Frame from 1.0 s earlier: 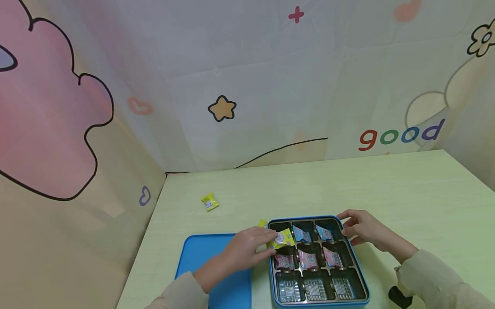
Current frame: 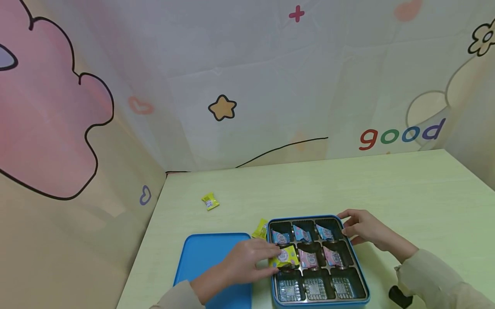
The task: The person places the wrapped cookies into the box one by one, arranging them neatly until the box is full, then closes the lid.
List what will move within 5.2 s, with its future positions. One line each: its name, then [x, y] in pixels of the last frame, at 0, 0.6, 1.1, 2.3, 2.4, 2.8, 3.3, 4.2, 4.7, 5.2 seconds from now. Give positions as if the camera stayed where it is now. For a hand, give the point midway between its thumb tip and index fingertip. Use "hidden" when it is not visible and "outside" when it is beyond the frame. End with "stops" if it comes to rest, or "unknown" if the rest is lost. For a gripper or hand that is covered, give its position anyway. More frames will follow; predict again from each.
yellow wrapped cookie: [285, 257] [285, 269] [286, 278] [289, 289] stops
left hand: [281, 254] [282, 265] [283, 273] [285, 280] [284, 279] [285, 278] [276, 252] [267, 235] [267, 230] [267, 229]

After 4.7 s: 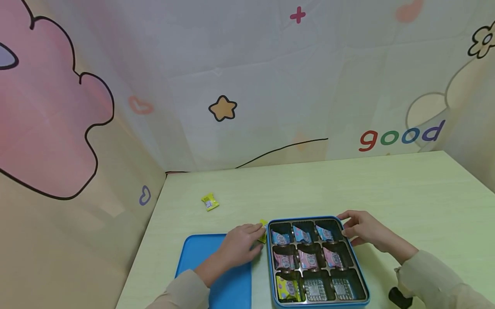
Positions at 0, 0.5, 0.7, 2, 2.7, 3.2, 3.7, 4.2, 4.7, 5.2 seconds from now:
yellow wrapped cookie: [263, 231] [263, 230] [261, 228] [258, 219] [254, 214] [254, 214] [255, 215] stops
left hand: [266, 231] [267, 230] [265, 227] [259, 213] [252, 208] [256, 212] [254, 213] [255, 213] stops

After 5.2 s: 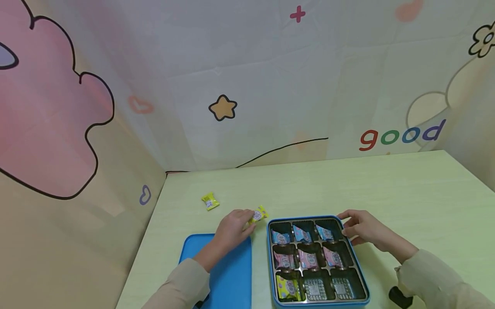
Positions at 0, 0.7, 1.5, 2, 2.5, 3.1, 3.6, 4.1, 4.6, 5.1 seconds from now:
yellow wrapped cookie: [258, 215] [265, 220] [275, 229] [280, 236] [287, 244] [299, 258] [304, 268] [309, 276] [313, 284] [316, 285]
left hand: [258, 215] [264, 219] [272, 228] [277, 234] [284, 242] [293, 255] [299, 266] [303, 273] [307, 279] [313, 280]

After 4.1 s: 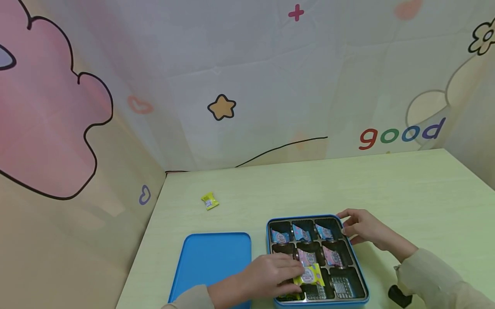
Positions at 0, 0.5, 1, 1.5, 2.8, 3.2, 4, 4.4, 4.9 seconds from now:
yellow wrapped cookie: [309, 276] [313, 283] stops
left hand: [302, 272] [306, 279] [312, 279] [313, 279] [291, 252] [281, 240] [263, 226] [254, 221] [243, 213]

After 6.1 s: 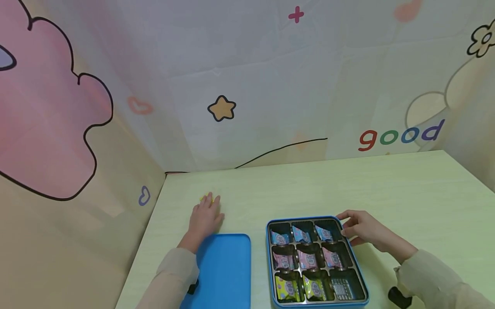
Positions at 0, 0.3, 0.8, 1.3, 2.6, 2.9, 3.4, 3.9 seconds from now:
yellow wrapped cookie: [210, 201] [211, 201] [211, 202] [213, 202] [214, 205] [219, 209] stops
left hand: [226, 202] [222, 200] [220, 200] [220, 201] [215, 196] [211, 199] [221, 204] [222, 206]

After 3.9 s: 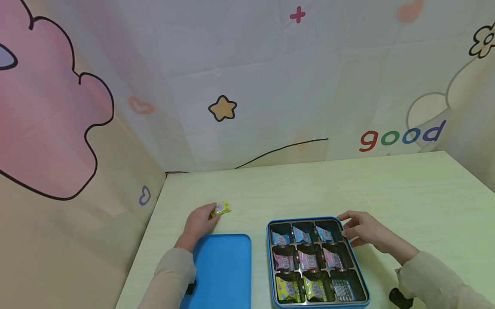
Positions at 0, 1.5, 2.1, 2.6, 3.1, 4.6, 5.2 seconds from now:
yellow wrapped cookie: [220, 209] [235, 209] [243, 211] [249, 214] [258, 217] [288, 238] [298, 250]
left hand: [223, 206] [237, 207] [244, 209] [250, 211] [258, 214] [284, 234] [294, 246]

